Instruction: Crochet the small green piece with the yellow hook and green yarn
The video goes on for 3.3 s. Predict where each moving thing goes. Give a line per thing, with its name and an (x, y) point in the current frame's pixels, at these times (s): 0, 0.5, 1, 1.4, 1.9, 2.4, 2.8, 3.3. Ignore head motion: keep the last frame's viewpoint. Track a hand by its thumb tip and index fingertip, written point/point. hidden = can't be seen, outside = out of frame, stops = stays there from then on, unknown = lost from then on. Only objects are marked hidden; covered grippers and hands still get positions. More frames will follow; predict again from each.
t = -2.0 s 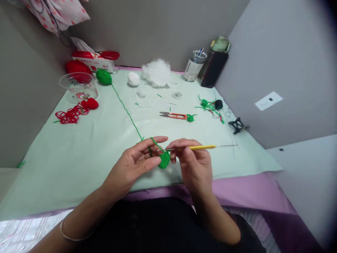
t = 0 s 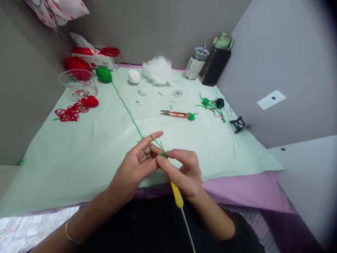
yellow-handled crochet hook: (175, 190) (200, 151) (204, 147) (199, 141) (208, 158) (206, 171) (209, 159) (209, 154)
left hand: (166, 156)/(163, 133) (167, 156)/(167, 137) (163, 150)/(168, 138) (166, 160)/(170, 141) (162, 159)/(168, 141) (161, 155)/(163, 135) (164, 157)/(165, 138) (163, 158)/(166, 138)
right hand: (161, 163)/(152, 162) (177, 148)/(169, 148) (185, 147)/(175, 147) (185, 143)/(176, 146) (182, 158)/(171, 156) (180, 164)/(169, 159) (185, 157)/(175, 155) (186, 155)/(176, 157)

